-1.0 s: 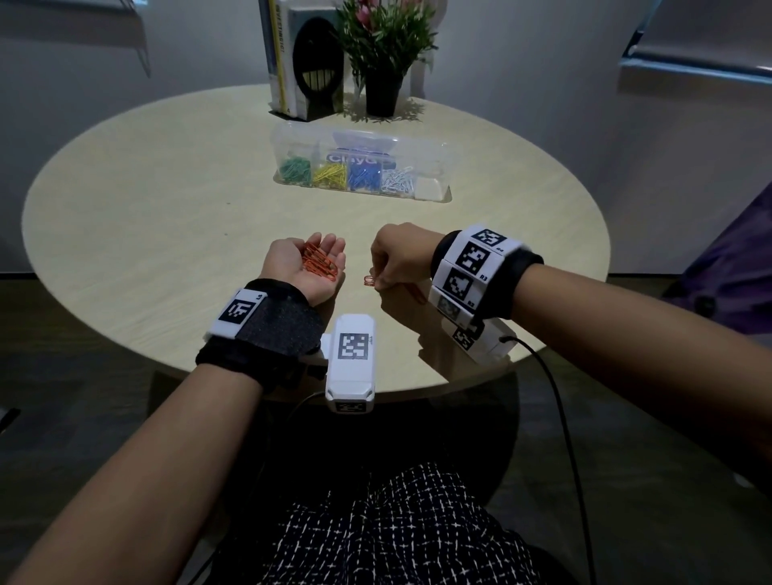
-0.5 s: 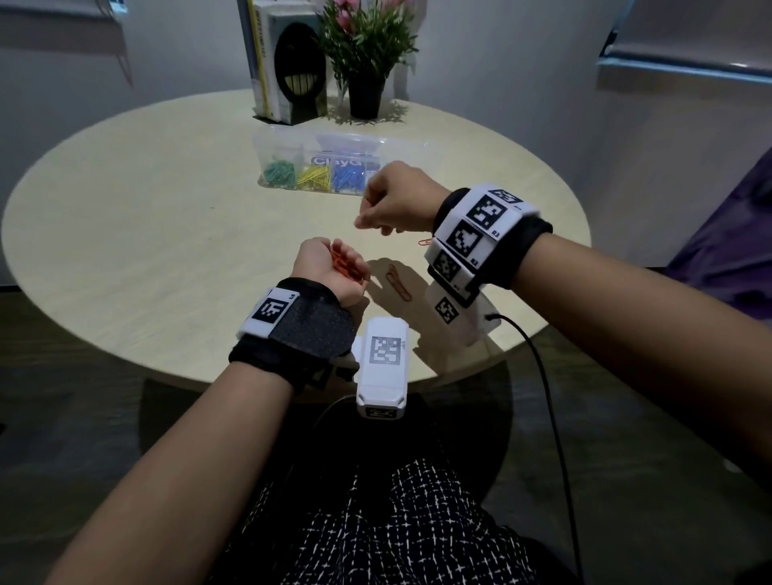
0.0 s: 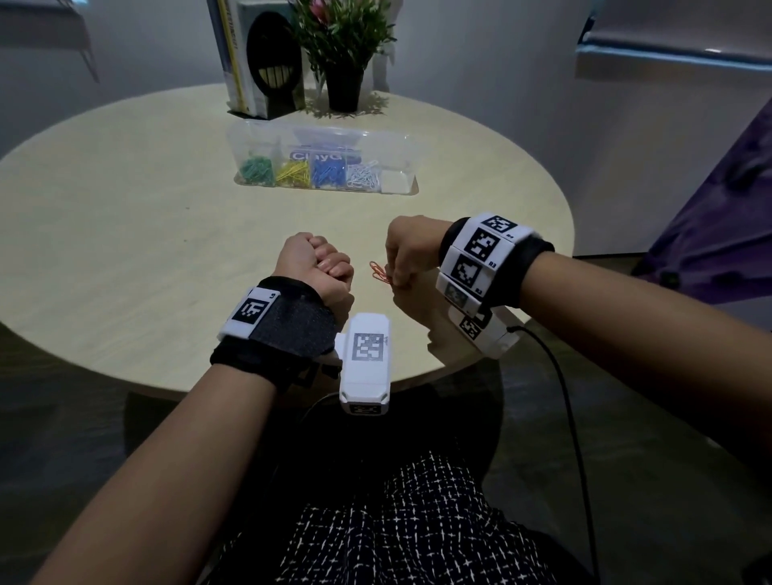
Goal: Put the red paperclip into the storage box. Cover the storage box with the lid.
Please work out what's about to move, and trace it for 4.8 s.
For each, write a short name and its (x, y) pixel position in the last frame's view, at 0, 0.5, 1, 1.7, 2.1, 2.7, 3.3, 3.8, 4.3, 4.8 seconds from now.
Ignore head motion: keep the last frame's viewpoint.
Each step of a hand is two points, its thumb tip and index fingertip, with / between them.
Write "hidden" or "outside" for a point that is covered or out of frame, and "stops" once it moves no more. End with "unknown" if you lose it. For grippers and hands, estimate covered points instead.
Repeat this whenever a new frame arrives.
bunch of red paperclips: (331, 261) (333, 259) (334, 258) (379, 234) (384, 243) (362, 237) hidden hidden (394, 192) (394, 192)
pair of red paperclips: (380, 273) (384, 265) (376, 231) hidden hidden hidden hidden hidden hidden hidden
red paperclip: hidden hidden hidden (481, 255) (447, 215) hidden hidden hidden hidden hidden
red paperclip: (415, 236) (415, 236) (415, 236) (415, 236) (415, 236) (391, 210) hidden hidden hidden hidden
clear plastic storage box lid: (326, 142) (326, 142) (326, 142) (326, 142) (326, 142) (326, 142) (326, 142) (326, 142) (332, 125) (317, 109)
left hand: (324, 243)/(314, 243) (332, 236)/(324, 231) (317, 236)/(341, 223) (384, 215)/(381, 210) (374, 220)/(390, 210) (347, 213)/(369, 203) (367, 95)/(375, 100) (396, 117)/(409, 133) (256, 109)/(229, 136) (230, 133)/(239, 127)
right hand: (396, 283)/(396, 270) (400, 274)/(396, 267) (391, 242)/(392, 243) (474, 243)/(475, 237) (444, 232)/(441, 224) (409, 220)/(409, 215) (429, 137)/(430, 135) (428, 143)/(425, 142) (400, 133)/(397, 137) (426, 122)/(403, 106)

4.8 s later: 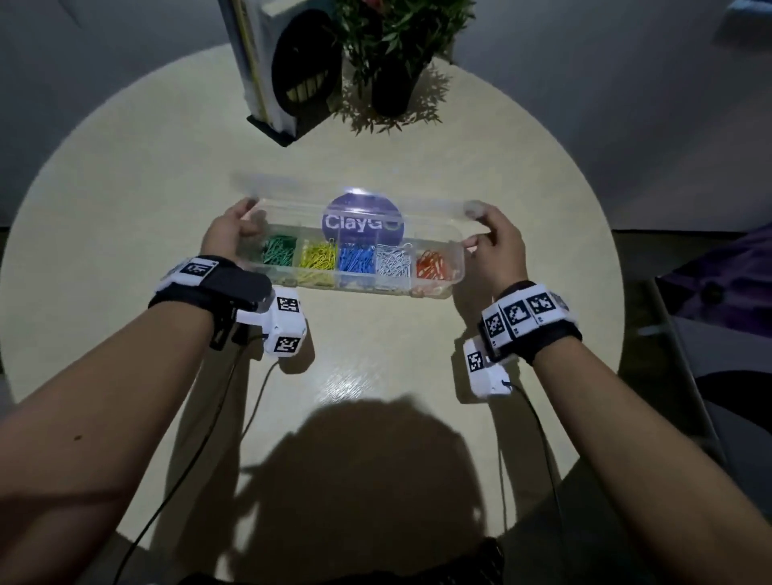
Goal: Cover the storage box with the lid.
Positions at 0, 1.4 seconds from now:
clear plastic storage box lid: (358, 210) (353, 242)
left hand: (256, 223)/(266, 202) (285, 269)/(300, 224)
right hand: (486, 246)/(463, 211) (425, 279)/(422, 265)

